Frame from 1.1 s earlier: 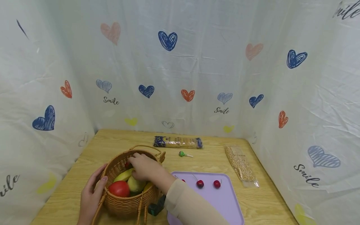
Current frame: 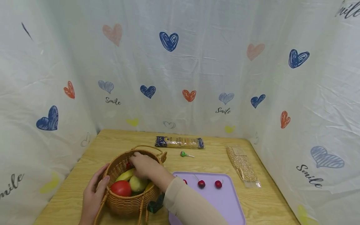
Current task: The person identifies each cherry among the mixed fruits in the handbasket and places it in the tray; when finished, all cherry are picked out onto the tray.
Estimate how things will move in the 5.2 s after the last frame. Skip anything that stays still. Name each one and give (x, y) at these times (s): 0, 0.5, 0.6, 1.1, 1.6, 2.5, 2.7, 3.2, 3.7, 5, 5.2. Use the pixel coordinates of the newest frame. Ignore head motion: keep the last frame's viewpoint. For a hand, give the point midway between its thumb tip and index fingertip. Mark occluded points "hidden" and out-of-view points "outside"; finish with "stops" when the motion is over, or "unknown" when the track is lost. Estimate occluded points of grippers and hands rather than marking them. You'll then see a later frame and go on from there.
red cherry: hidden hidden hidden (137, 167) (145, 169) (188, 183) (195, 186) (202, 202) (204, 205) stops
right hand: (129, 170) (131, 169) (131, 170) (130, 171) (138, 173) (184, 186) (192, 190) (200, 207) (201, 211) (179, 179) (168, 172)

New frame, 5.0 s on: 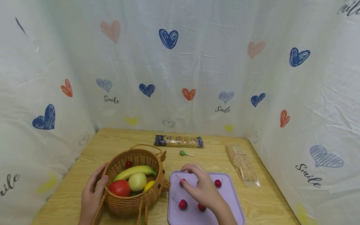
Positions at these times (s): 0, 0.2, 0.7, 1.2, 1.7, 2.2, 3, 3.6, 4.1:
red cherry: (129, 164) (129, 164) (129, 164) (129, 164) hidden hidden (129, 168) (136, 164) (154, 162)
right hand: (178, 178) (168, 172) (142, 164) (123, 169) (121, 171) (120, 173) (123, 173) (131, 169) (149, 164)

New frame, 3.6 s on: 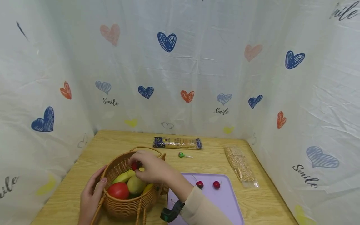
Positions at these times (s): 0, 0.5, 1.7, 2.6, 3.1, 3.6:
red cherry: (135, 166) (153, 163) (207, 179) (223, 203) stops
right hand: (129, 171) (147, 166) (204, 182) (220, 206) (220, 208) (220, 204)

